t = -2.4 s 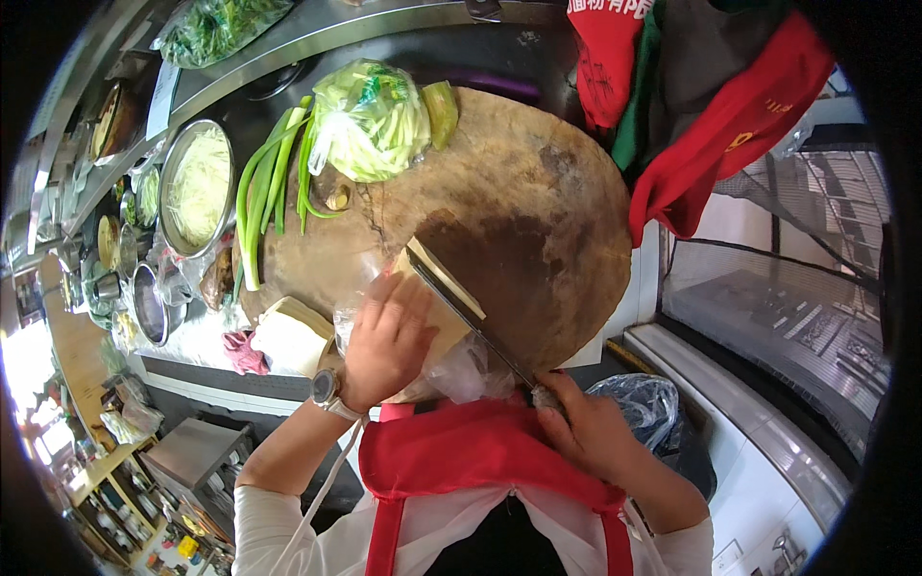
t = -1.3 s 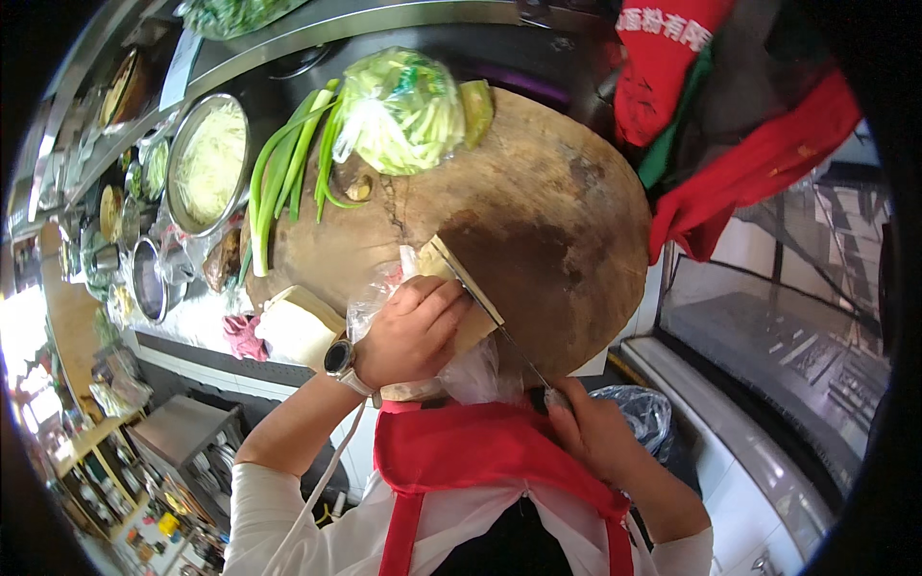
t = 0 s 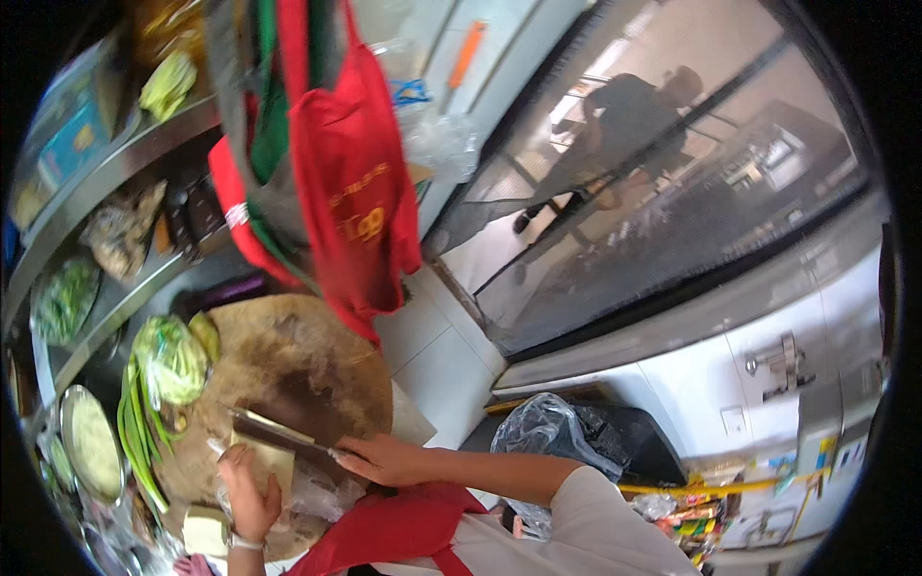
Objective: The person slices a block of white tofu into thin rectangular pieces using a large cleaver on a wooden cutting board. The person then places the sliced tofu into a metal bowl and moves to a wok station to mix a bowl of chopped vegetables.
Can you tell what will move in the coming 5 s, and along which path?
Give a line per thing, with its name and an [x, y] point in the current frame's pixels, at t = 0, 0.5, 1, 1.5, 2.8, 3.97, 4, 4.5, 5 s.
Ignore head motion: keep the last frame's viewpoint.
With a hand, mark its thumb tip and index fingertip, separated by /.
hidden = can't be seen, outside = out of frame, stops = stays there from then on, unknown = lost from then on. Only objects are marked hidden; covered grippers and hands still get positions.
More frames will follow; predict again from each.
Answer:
large steel cleaver: [285, 433] [270, 484] [252, 510] [235, 484] [294, 462] [290, 457] [289, 460] [281, 483] [284, 484]
left hand: [268, 481]/[249, 452] [200, 484]/[225, 439] [263, 521]/[237, 484] [177, 550]/[170, 523] [290, 469]/[231, 440] [273, 479]/[265, 462] [272, 478]/[266, 461] [267, 487]/[265, 474] [268, 488]/[264, 472]
right hand: [341, 459]/[341, 452] [351, 484]/[362, 516] [325, 502]/[322, 531] [337, 511]/[366, 530] [368, 497]/[356, 483] [363, 507]/[353, 479] [362, 509]/[353, 481] [353, 543]/[348, 504] [349, 536]/[343, 500]

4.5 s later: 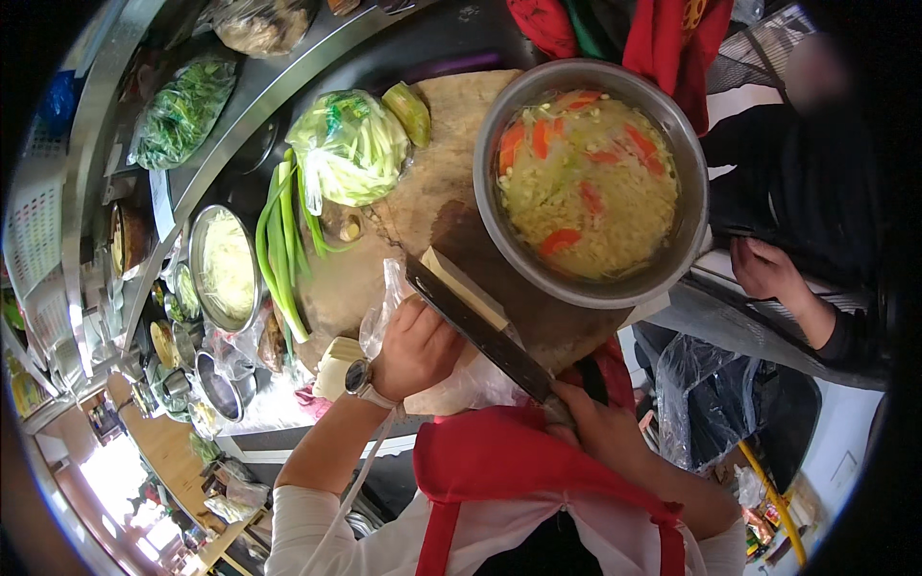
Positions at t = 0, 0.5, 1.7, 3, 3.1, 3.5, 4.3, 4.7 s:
large steel cleaver: [480, 331] [484, 335] [492, 328] [472, 295] [469, 296] [447, 363] [425, 430] [378, 391]
tofu block in clear plastic bag: [449, 324] [455, 320] [450, 323] [442, 321] [441, 324] [437, 367] stops
left hand: [455, 333]/[462, 317] [457, 334]/[461, 316] [460, 333]/[461, 310] [456, 327]/[459, 304] [457, 328]/[459, 306] [378, 360]/[374, 310] [362, 416]/[392, 378] [319, 397]/[325, 386]
right hand: [544, 436]/[560, 381] [546, 427]/[557, 375] [548, 411]/[557, 368] [516, 348]/[527, 328] [518, 350]/[529, 331] [564, 424]/[560, 402] [547, 454]/[557, 480] [502, 446]/[530, 489]

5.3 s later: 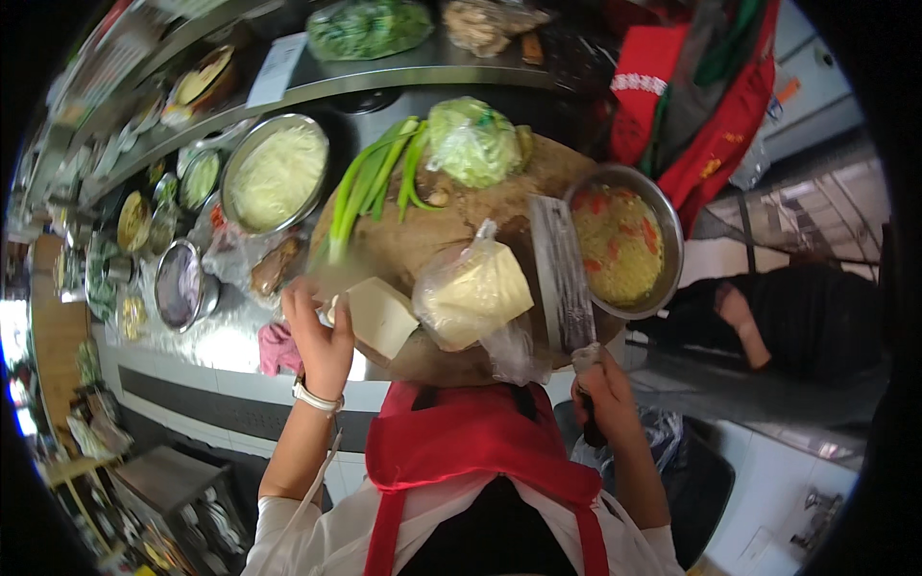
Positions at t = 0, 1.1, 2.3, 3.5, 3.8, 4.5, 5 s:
large steel cleaver: [563, 281] [514, 305] [519, 301] [489, 302] [447, 305] [539, 244] [525, 297]
tofu block in clear plastic bag: [475, 294] [456, 312] [479, 291] [453, 285] [440, 282] [440, 282] [502, 270]
thin tofu slice: hidden hidden hidden [416, 286] [385, 311] [368, 312] [368, 312]
left hand: [342, 301]/[324, 280] [491, 313]/[503, 297] [498, 315]/[511, 286] [417, 301]/[445, 278] [371, 307]/[392, 282] [333, 327]/[321, 309] [499, 308]/[505, 275]
right hand: [590, 365]/[577, 360] [561, 388]/[565, 357] [555, 360]/[556, 348] [585, 335]/[561, 384] [541, 323]/[532, 383] [604, 314]/[579, 356] [570, 371]/[568, 353]

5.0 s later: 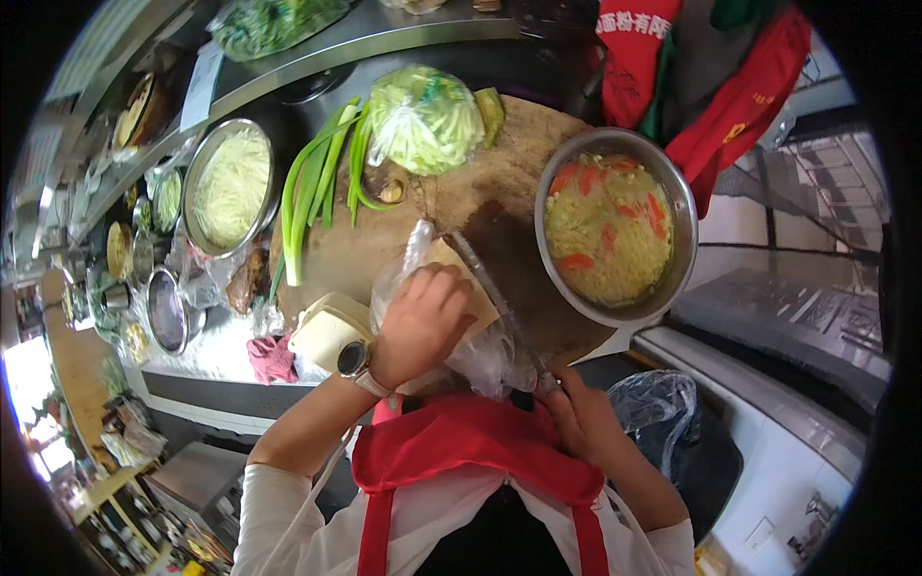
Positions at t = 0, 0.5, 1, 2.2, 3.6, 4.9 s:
large steel cleaver: [498, 305] [477, 318] [484, 311] [518, 277] [526, 272] [489, 319]
tofu block in clear plastic bag: [454, 295] [454, 299] [454, 295] [431, 300] [427, 311] [446, 308]
left hand: [467, 322]/[469, 286] [451, 328]/[456, 291] [455, 328]/[459, 286] [472, 324]/[428, 269] [310, 348]/[288, 333] [448, 333]/[456, 287]
right hand: [549, 395]/[552, 368] [535, 410]/[541, 373] [538, 398]/[542, 368] [579, 370]/[570, 379] [609, 353]/[579, 397] [541, 401]/[544, 371]

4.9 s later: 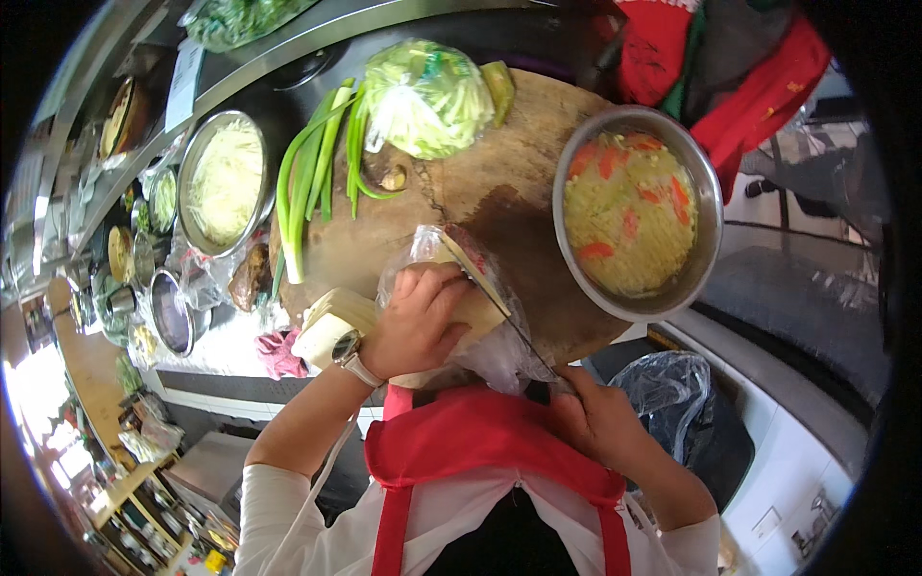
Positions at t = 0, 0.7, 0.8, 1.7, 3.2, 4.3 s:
large steel cleaver: [504, 314] [506, 293] [507, 294] [500, 314] [545, 253] [499, 316]
tofu block in clear plastic bag: [458, 305] [450, 291] [451, 292] [433, 336] [433, 336] [453, 297]
left hand: [461, 329]/[469, 283] [472, 324]/[448, 265] [474, 327]/[450, 264] [431, 316]/[430, 250] [335, 357]/[345, 345] [458, 341]/[451, 300]
right hand: [559, 402]/[562, 369] [566, 376]/[568, 358] [557, 371]/[563, 356] [611, 413]/[570, 420] [638, 344]/[603, 415] [558, 410]/[561, 376]

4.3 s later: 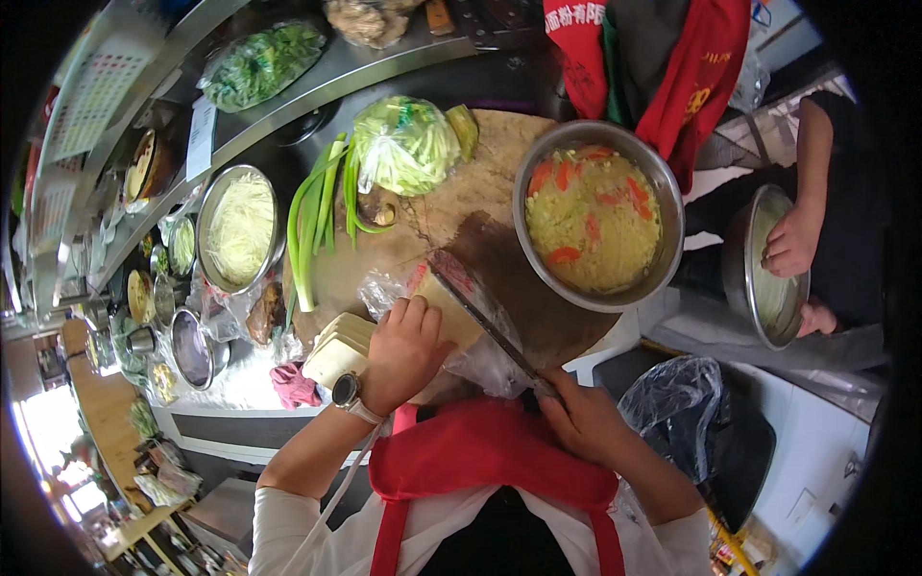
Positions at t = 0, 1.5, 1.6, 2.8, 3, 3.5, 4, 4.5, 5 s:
large steel cleaver: [483, 323] [487, 307] [487, 306] [429, 310] [397, 330] [440, 282] [512, 281] [484, 313] [472, 318]
thin tofu slice: hidden hidden hidden [376, 305] [364, 316] [381, 354] [350, 374] stops
left hand: [450, 350]/[439, 312] [460, 343]/[457, 299] [460, 343]/[457, 299] [326, 356]/[371, 303] [308, 369]/[364, 310] [327, 377]/[343, 381] [389, 370]/[379, 362] [469, 359]/[419, 297] [466, 356]/[419, 295]
right hand: [546, 403]/[547, 373] [541, 372]/[547, 359] [539, 370]/[545, 357] [524, 342]/[548, 418] [487, 351]/[527, 420] [534, 318]/[562, 390] [580, 355]/[568, 368] [542, 389]/[540, 366] [532, 392]/[536, 368]

